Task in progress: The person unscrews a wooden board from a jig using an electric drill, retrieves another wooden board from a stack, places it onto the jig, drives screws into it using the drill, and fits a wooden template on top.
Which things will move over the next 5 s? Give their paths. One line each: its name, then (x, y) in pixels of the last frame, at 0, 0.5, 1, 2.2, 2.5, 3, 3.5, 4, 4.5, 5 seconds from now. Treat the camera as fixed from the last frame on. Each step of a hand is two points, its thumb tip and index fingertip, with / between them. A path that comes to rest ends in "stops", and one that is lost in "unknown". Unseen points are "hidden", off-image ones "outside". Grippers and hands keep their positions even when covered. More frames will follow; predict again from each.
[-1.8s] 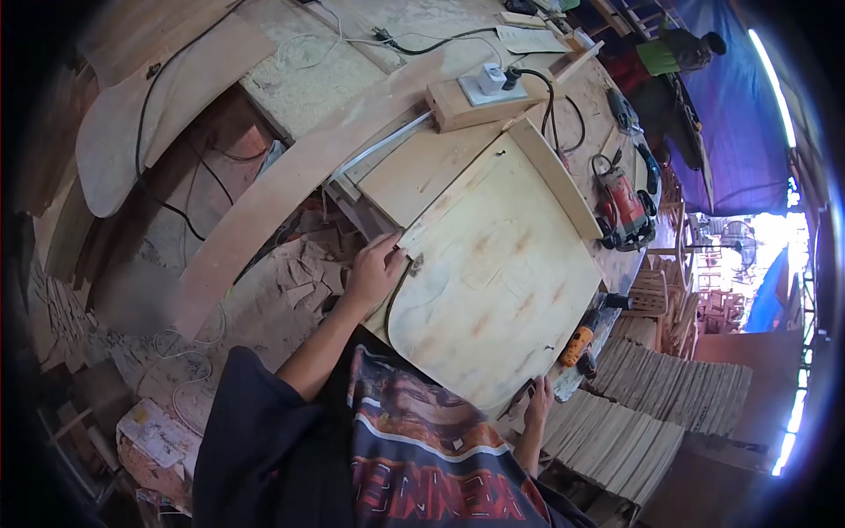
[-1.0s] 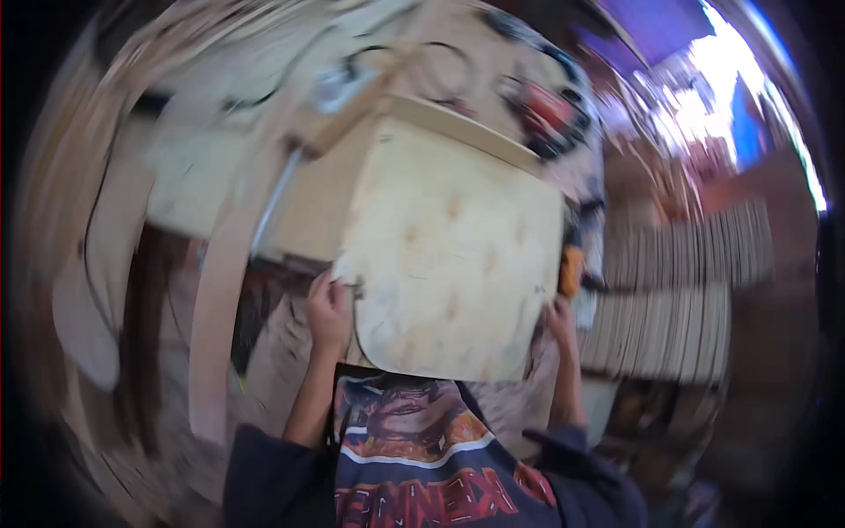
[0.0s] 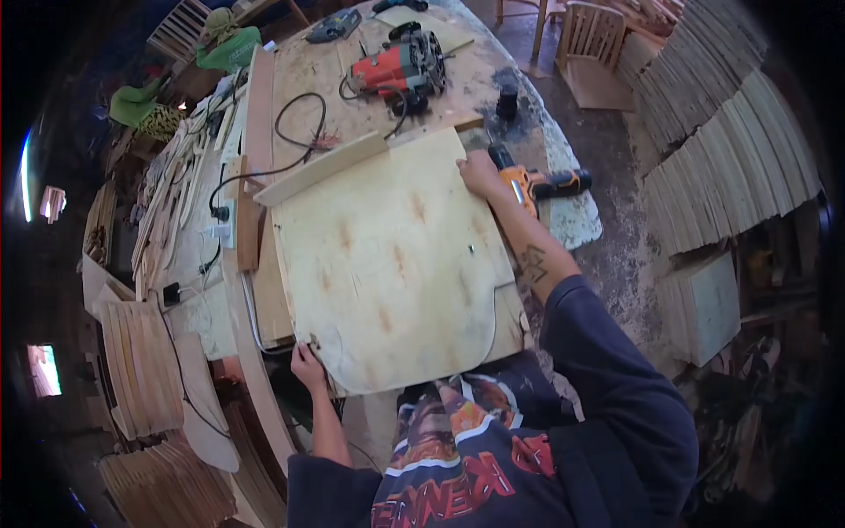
pale plywood template with rounded corners: (385, 261) (391, 269) (388, 285) (392, 263) stops
left hand: (298, 342)/(299, 340) (301, 342)/(300, 340) (339, 375)/(319, 359) (389, 377)/(372, 357) (388, 377)/(372, 358) (390, 378)/(371, 357) (390, 381)/(370, 357) (390, 393)/(371, 369) (398, 250)/(378, 244) (401, 251)/(380, 247)
right hand: (457, 162)/(467, 165) (505, 286)/(504, 251) (499, 328)/(502, 300) (359, 149)/(347, 136) (359, 146)/(345, 130) (359, 149)/(341, 130) (431, 318)/(401, 303) (465, 376)/(436, 358) (419, 142)/(416, 132) (375, 123)/(376, 122)

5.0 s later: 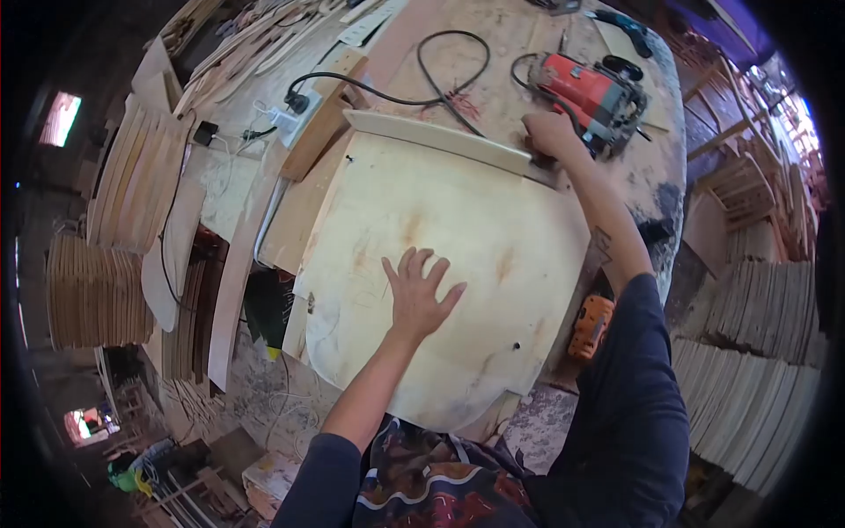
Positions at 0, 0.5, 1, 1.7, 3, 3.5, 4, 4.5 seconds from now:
orange and black cordless drill: (590, 327) (590, 327) (590, 327) (590, 327) (598, 318) (373, 180) (336, 153) (321, 115)
left hand: (458, 288)/(442, 269) (459, 287)/(444, 266) (459, 287)/(445, 266) (459, 285)/(443, 266) (451, 290)/(433, 265) (382, 231)/(340, 159) (337, 172)/(321, 126) (318, 123)/(306, 100)
right hand: (528, 133)/(529, 131) (469, 143)/(467, 141) (472, 146)/(474, 148) (588, 173)/(593, 166) (608, 346)/(628, 308) (390, 212)/(408, 162) (354, 168)/(358, 142) (354, 148)/(363, 137)

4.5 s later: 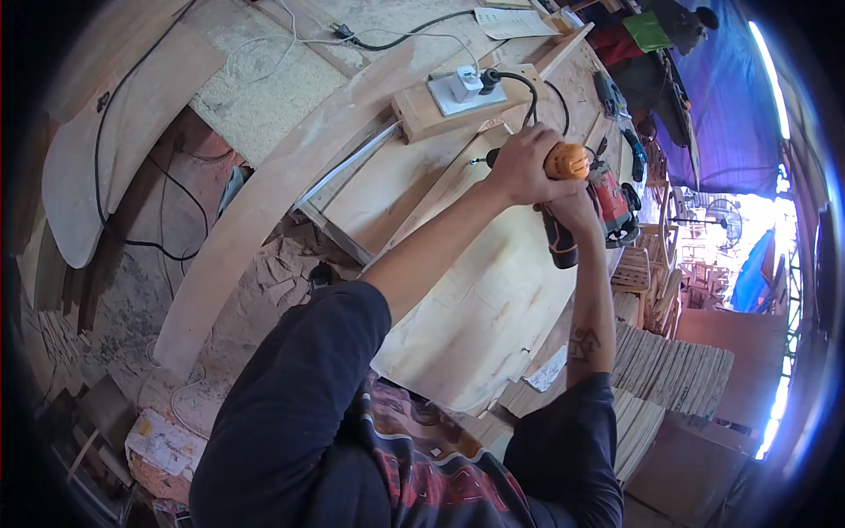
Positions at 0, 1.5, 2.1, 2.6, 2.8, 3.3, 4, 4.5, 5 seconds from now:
orange and black cordless drill: (557, 164) (560, 161) (574, 164) (569, 159) (564, 167) (547, 238) (556, 390) (558, 389) (582, 379)
left hand: (576, 189)/(561, 145) (571, 172)/(544, 131) (583, 180)/(557, 135) (572, 170)/(548, 130) (566, 178)/(546, 136) (568, 265)/(561, 226) (575, 424)/(578, 413) (578, 420)/(581, 407) (597, 398)/(589, 376)
right hand: (534, 190)/(535, 180) (550, 193)/(549, 173) (560, 197)/(559, 173) (551, 195)/(549, 171) (548, 194)/(550, 171) (526, 251)/(532, 235) (546, 396)/(556, 387) (546, 401)/(555, 389) (562, 393)/(565, 379)

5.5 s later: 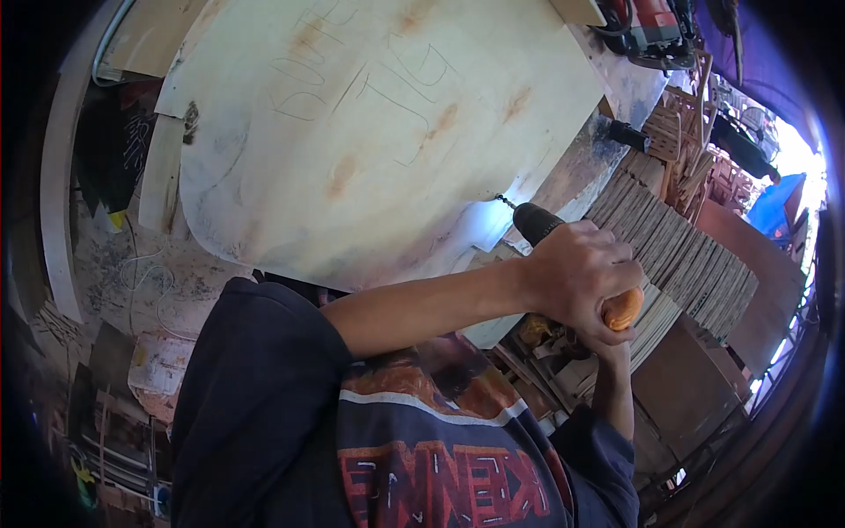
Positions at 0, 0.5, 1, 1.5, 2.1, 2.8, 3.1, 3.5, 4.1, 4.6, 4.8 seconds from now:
orange and black cordless drill: (594, 284) (591, 283) (596, 307) (601, 308) (592, 289) (565, 204) stops
pale plywood template with rounded corners: (376, 125) (376, 125) (376, 125) (376, 125) (376, 125) (376, 125) (380, 84) (389, 103) (395, 80) stops
small black screw: (498, 197) (503, 199) (547, 236) (515, 220) (515, 223) (506, 207) stops
left hand: (626, 330)/(617, 284) (615, 329)/(611, 284) (625, 341)/(626, 306) (629, 357)/(625, 315) (617, 334)/(621, 292) (169, 89)/(154, 73) (150, 69)/(142, 66) (239, 158)/(189, 124) (355, 236)/(323, 185) (283, 232)/(242, 183) (238, 197)/(184, 154)
right hand: (569, 306)/(577, 272) (563, 304)/(569, 267) (568, 322)/(576, 300) (570, 330)/(577, 298) (568, 308)/(575, 278) (533, 240)/(549, 225) (463, 239)/(466, 218) (459, 234)/(470, 221) (381, 247)/(410, 209) (364, 249)/(405, 209) (372, 255)/(416, 219)

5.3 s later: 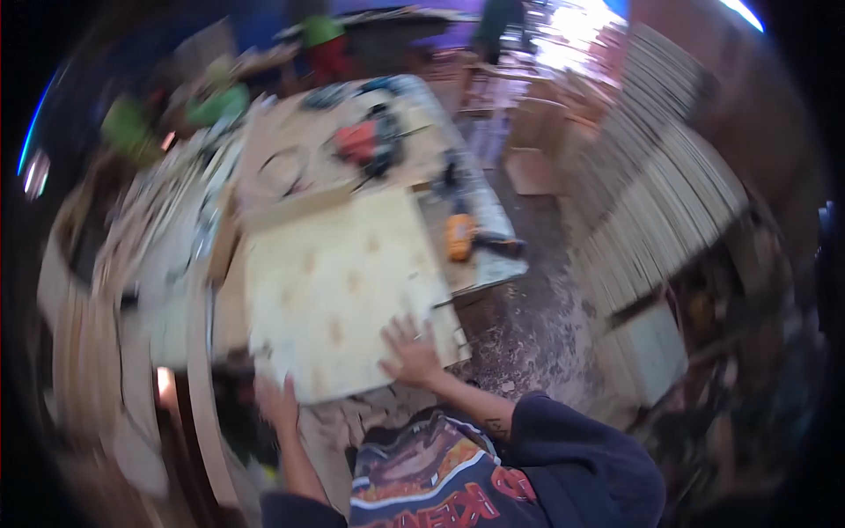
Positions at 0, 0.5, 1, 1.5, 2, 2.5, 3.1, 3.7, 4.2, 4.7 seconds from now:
left hand: (288, 379)/(258, 374) (333, 370)/(305, 367) (330, 380)/(315, 385) (335, 381)/(342, 377) (343, 379)/(347, 380) (398, 449)/(398, 455) (485, 451)/(484, 453) (322, 362)/(305, 358) (288, 312)/(255, 311) (292, 285)/(262, 281)
right hand: (380, 365)/(382, 333) (437, 358)/(442, 328) (443, 349)/(440, 349) (454, 348)/(462, 363) (425, 319)/(424, 287) (372, 314)/(365, 288) (382, 320)/(370, 291) (382, 320)/(372, 291) (394, 293)/(389, 282) (405, 293)/(400, 277)

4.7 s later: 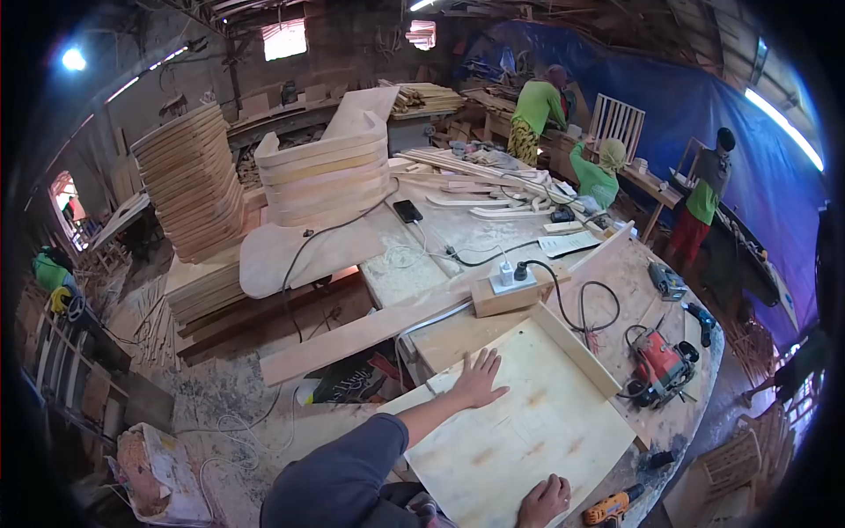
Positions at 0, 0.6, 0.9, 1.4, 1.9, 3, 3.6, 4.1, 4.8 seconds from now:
left hand: (505, 388)/(494, 357) (511, 432)/(521, 400) (509, 432)/(519, 402) (511, 420)/(513, 409) outside (349, 480)/(372, 498) (488, 344)/(506, 317) (526, 369)/(508, 313) (534, 378)/(513, 326)
right hand: (537, 488)/(551, 477) (542, 483)/(560, 473) (538, 471)/(563, 465) (561, 465)/(575, 459) (566, 467)/(577, 459) stops

